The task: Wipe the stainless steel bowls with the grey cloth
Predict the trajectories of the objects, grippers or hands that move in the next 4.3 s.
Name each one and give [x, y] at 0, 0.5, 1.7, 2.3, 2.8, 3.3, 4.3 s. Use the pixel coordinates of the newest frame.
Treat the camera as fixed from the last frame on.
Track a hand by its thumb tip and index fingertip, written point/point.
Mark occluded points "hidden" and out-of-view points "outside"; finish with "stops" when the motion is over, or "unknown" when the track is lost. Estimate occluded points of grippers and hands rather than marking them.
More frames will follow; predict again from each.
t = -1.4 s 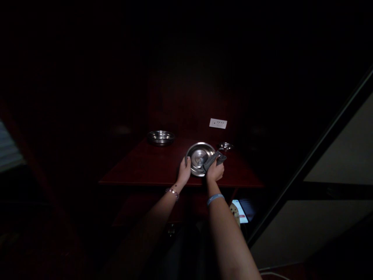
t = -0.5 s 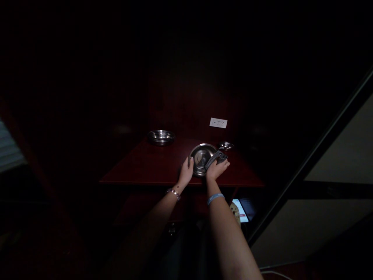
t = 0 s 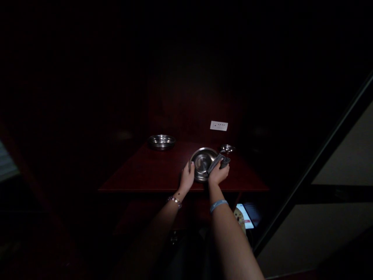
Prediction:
stainless steel bowl: [204, 164] [201, 162] [201, 163] [201, 163] [200, 163] [198, 162] [193, 157]
grey cloth: [217, 162] [214, 158] [214, 156] [214, 154] [203, 155] [209, 150] hidden
right hand: [223, 161]/[223, 161] [217, 162]/[219, 159] [216, 162]/[219, 154] [214, 157]/[217, 149] [190, 162]/[187, 156] [211, 154]/[214, 144] unknown

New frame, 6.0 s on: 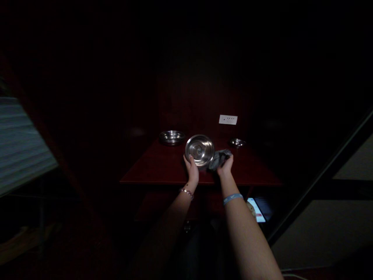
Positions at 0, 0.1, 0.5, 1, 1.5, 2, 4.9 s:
stainless steel bowl: [199, 151] [205, 152] [201, 151] [206, 151] [208, 148] [205, 151] [205, 153]
left hand: [190, 155]/[186, 152] [193, 155]/[190, 151] [191, 155]/[191, 152] [203, 156]/[193, 149] [206, 160]/[201, 152] [200, 159]/[197, 153] [191, 154]/[193, 152]

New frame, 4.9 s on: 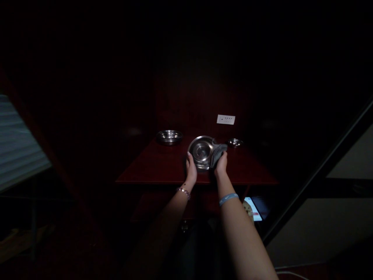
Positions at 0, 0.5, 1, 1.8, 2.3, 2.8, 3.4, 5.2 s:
left hand: [189, 154]/[190, 152] [187, 153]/[191, 151] [204, 159]/[196, 150] [194, 156]/[196, 156] [200, 156]/[194, 150] [193, 156]/[194, 155] [195, 156]/[192, 150] [188, 155]/[190, 152]

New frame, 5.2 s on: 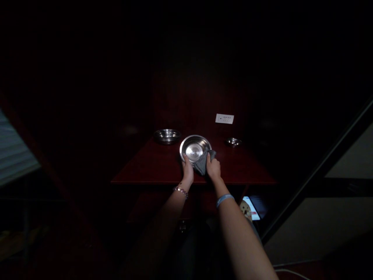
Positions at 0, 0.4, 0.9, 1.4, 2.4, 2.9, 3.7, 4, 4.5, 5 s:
stainless steel bowl: [195, 152] [197, 151] [194, 150] [192, 148] [202, 151] [202, 152] [205, 150] [207, 153] [205, 149] [204, 151]
grey cloth: [203, 162] [201, 166] [199, 165] [196, 163] [206, 161] [207, 161] [208, 161] [213, 159] [210, 159] [210, 158]
right hand: [209, 154]/[208, 163] [205, 157]/[206, 166] [200, 158]/[202, 167] [194, 157]/[192, 165] [206, 158]/[208, 160] [210, 158]/[212, 160] [213, 155]/[214, 157] [217, 156]/[220, 157] [213, 156]/[214, 157] [213, 155]/[215, 156]

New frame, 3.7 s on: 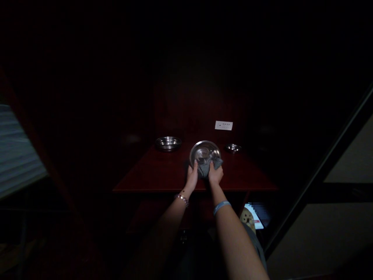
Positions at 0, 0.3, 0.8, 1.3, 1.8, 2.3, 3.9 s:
grey cloth: [208, 167] [213, 166] [210, 165] [210, 165] [212, 166] [213, 165] [203, 157]
left hand: [196, 160]/[198, 158] [196, 160]/[199, 159] [201, 162]/[196, 156] [195, 159]/[194, 156] [200, 163]/[197, 157] [204, 164]/[194, 156] [189, 161]/[194, 159]
right hand: [213, 162]/[214, 164] [217, 162]/[220, 164] [213, 162]/[214, 164] [213, 162]/[215, 163] [215, 162]/[217, 164] [216, 162]/[217, 163] [208, 163]/[205, 150]

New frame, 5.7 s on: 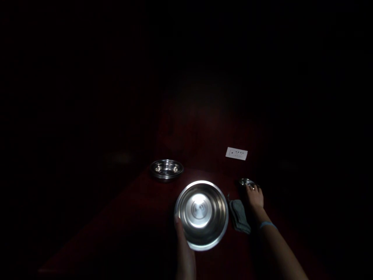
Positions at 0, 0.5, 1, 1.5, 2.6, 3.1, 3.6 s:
stainless steel bowl: hidden [197, 208] [203, 210] [202, 211] [240, 184] [252, 192] [247, 184]
smaller stainless steel bowl: [248, 184] [250, 179] [210, 210] [208, 215] [242, 181] [253, 189] [247, 182]
right hand: [251, 192]/[246, 186] [248, 189]/[245, 186] [216, 236]/[214, 232] [209, 241]/[206, 236] [243, 198]/[240, 193] [254, 199]/[255, 199] [245, 190]/[246, 188]

